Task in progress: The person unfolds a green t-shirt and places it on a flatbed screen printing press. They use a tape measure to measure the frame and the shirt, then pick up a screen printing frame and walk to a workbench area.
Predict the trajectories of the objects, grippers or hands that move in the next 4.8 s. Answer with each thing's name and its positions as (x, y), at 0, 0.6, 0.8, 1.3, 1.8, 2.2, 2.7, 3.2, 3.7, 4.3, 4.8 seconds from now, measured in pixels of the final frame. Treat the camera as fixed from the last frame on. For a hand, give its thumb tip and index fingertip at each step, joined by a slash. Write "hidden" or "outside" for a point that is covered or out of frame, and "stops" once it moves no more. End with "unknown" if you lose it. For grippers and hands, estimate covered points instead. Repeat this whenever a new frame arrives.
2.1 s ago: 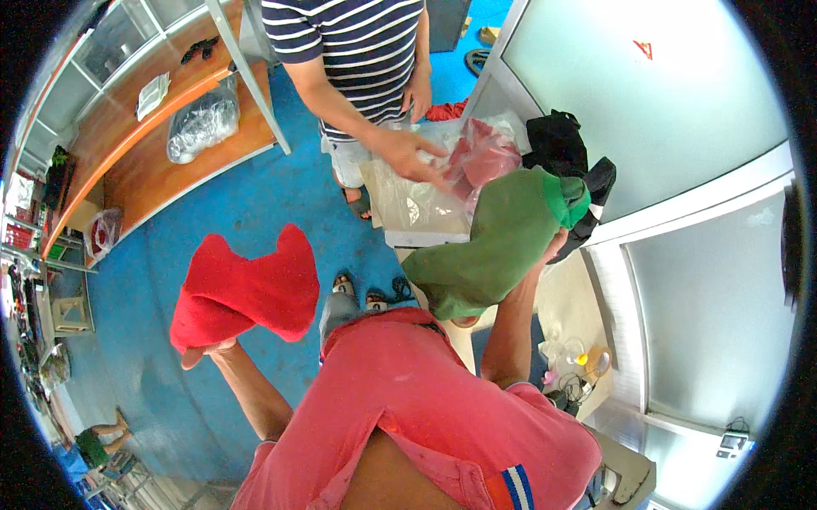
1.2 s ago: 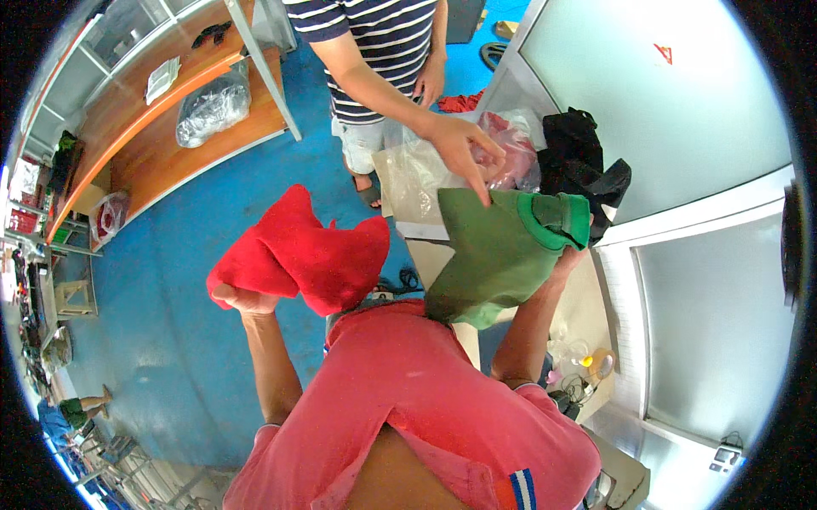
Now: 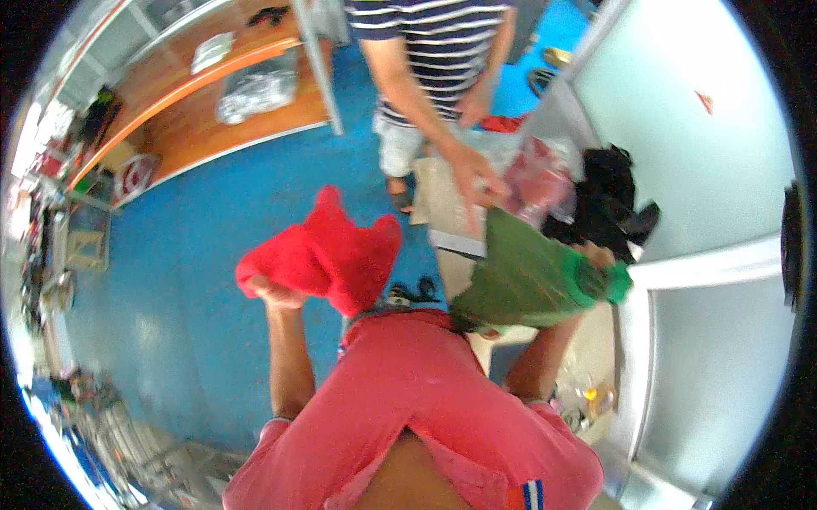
green t-shirt: (534, 274) (554, 252) (599, 262) (557, 322) (565, 266) (541, 229) (506, 184) (528, 211) (415, 148) (378, 121) (243, 190)
red garment: (325, 259) (322, 272) (328, 245) (222, 205) (200, 356) (308, 399) stops
left hand: (244, 287)/(287, 231) (330, 262)/(329, 254) (328, 254)/(326, 242) (176, 256)/(138, 219) (276, 21)/outside (519, 206)/(541, 146) (469, 99)/(467, 83) (432, 151)/(439, 139) (295, 13)/outside (218, 107)/(210, 89) (159, 73)/(155, 84)
right hand: (632, 289)/(607, 280) (615, 226)/(622, 219) (673, 301)/(668, 282) (670, 324)/(658, 302) (645, 245)/(633, 220) (620, 163)/(592, 153) (605, 129)/(575, 114) (656, 127)/(624, 90) (556, 134)/(555, 128) outside (312, 441)/(213, 380)

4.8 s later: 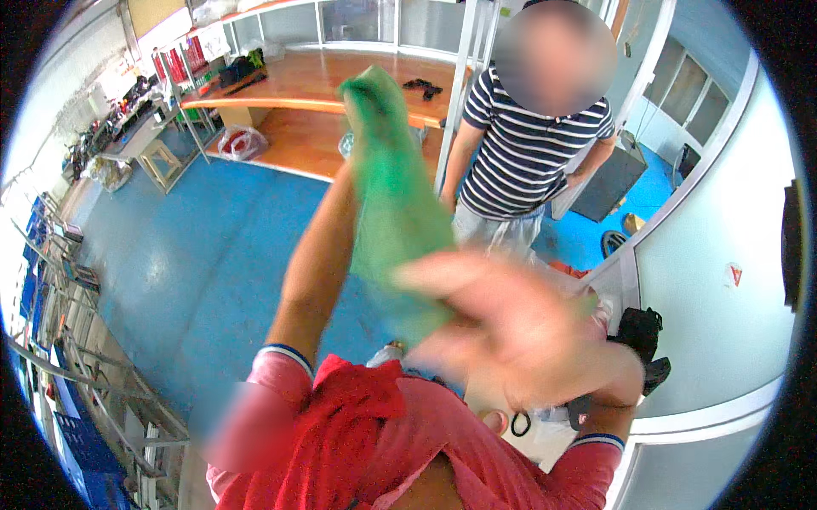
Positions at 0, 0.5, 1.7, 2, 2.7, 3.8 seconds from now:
green t-shirt: (396, 210) (400, 229) (471, 285) (395, 274) (269, 405) hidden
left hand: (390, 89)/(377, 93) (393, 195)/(427, 189) (342, 207)/(354, 204) (277, 198)/(285, 182) (152, 411)/(150, 385) unknown
right hand: (448, 350)/(424, 274) (504, 158)/(523, 119) (566, 309)/(578, 282) (486, 328)/(490, 307) (381, 350)/(391, 351) outside

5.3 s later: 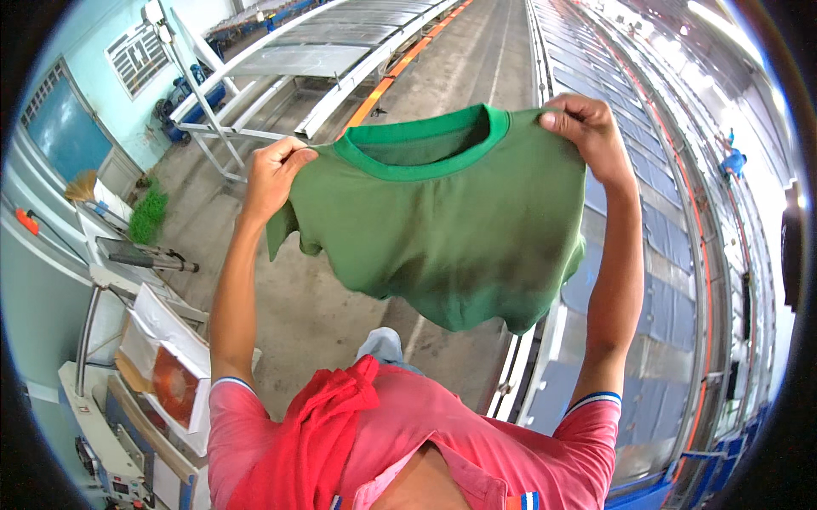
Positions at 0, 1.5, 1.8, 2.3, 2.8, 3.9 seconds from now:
green t-shirt: (440, 223) outside outside outside stops
left hand: (316, 154)/(308, 158) outside outside outside outside outside
right hand: (541, 118)/(543, 123) outside outside outside outside outside

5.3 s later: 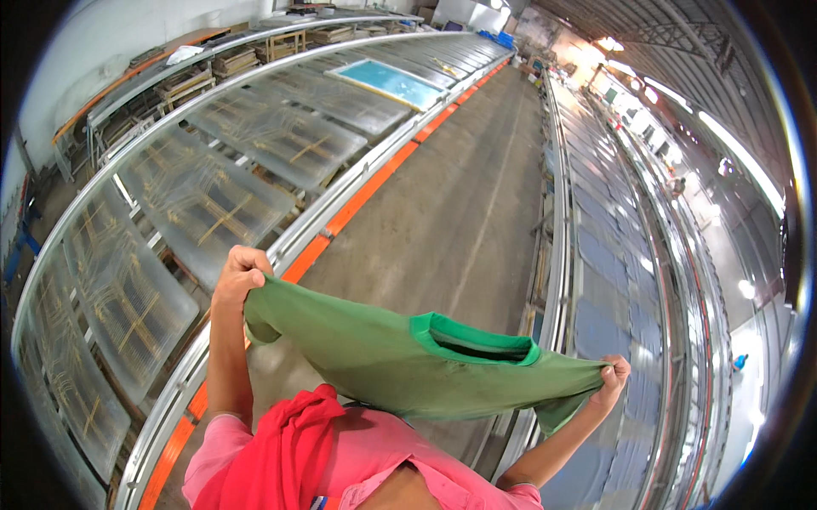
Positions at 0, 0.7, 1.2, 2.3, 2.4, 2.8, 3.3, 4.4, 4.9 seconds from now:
green t-shirt: (408, 363) (411, 164) (336, 59) (339, 136) stops
red garment: (287, 446) (287, 446) (287, 446) (408, 66) (362, 76) (271, 152) stops
blue screen printing frame: (389, 83) (389, 83) (389, 83) (389, 83) (389, 83) (389, 83) (389, 83) (403, 83) (411, 83)
left hand: (259, 277)/(263, 283) (302, 123)/(295, 139) unknown
right hand: (606, 370)/(605, 372) (493, 111)/(495, 113) (430, 13)/(427, 11) (410, 120)/(409, 120) (409, 121)/(407, 123) (417, 127)/(416, 129) (444, 114)/(447, 117) (447, 101)/(444, 101) (460, 103)/(459, 104)

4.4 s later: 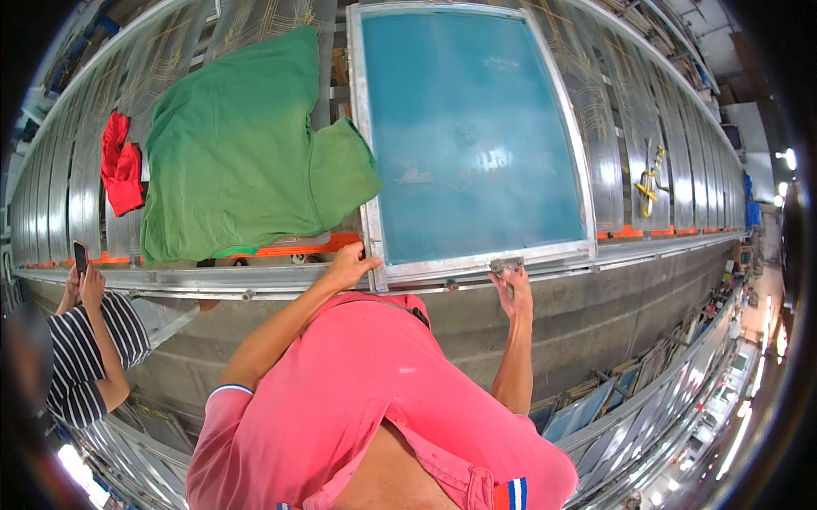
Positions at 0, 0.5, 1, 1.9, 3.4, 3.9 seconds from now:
green t-shirt: (243, 159) (243, 159) (243, 159) (250, 161) (149, 190) (239, 242)
blue screen printing frame: (470, 140) (514, 150) (513, 149) (530, 140) stops
left hand: (380, 261)/(375, 256) (450, 273)/(442, 267) (421, 270)/(422, 261) (177, 249)/(184, 251) (71, 261)/(70, 247) (151, 229)/(153, 224)
right hand: (506, 271)/(509, 261) (555, 284)/(555, 278) (550, 278)/(550, 280) (341, 218)/(343, 228) (442, 201)/(460, 179) (394, 235)/(399, 235)

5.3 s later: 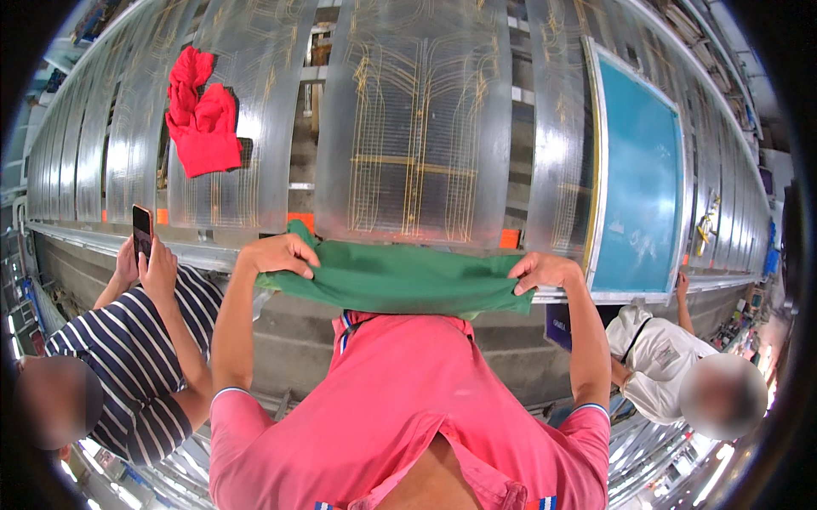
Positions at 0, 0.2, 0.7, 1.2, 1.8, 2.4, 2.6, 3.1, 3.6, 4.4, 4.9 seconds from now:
green t-shirt: (398, 277) (399, 275) (402, 275) (403, 273) (407, 220) (403, 243) (407, 245) (403, 206) (408, 242) (381, 177) (400, 154)
left hand: (312, 270)/(317, 263) (316, 243)/(317, 236) (305, 251)/(307, 244) (283, 233)/(286, 226) (290, 144)/(292, 136) (289, 240)/(288, 236) (286, 250)/(288, 245) (291, 138)/(296, 135) (286, 263)/(293, 254) (276, 91)/(277, 83) (288, 109)/(284, 101)
right hand: (511, 281)/(509, 275) (495, 260)/(502, 249) (511, 244)/(510, 237) (530, 239)/(531, 234) (531, 141)/(530, 138) (530, 169)/(527, 164) (531, 176)/(525, 172) (541, 110)/(538, 104) (544, 172)/(537, 170) (560, 95)/(559, 94) (528, 108)/(532, 103)

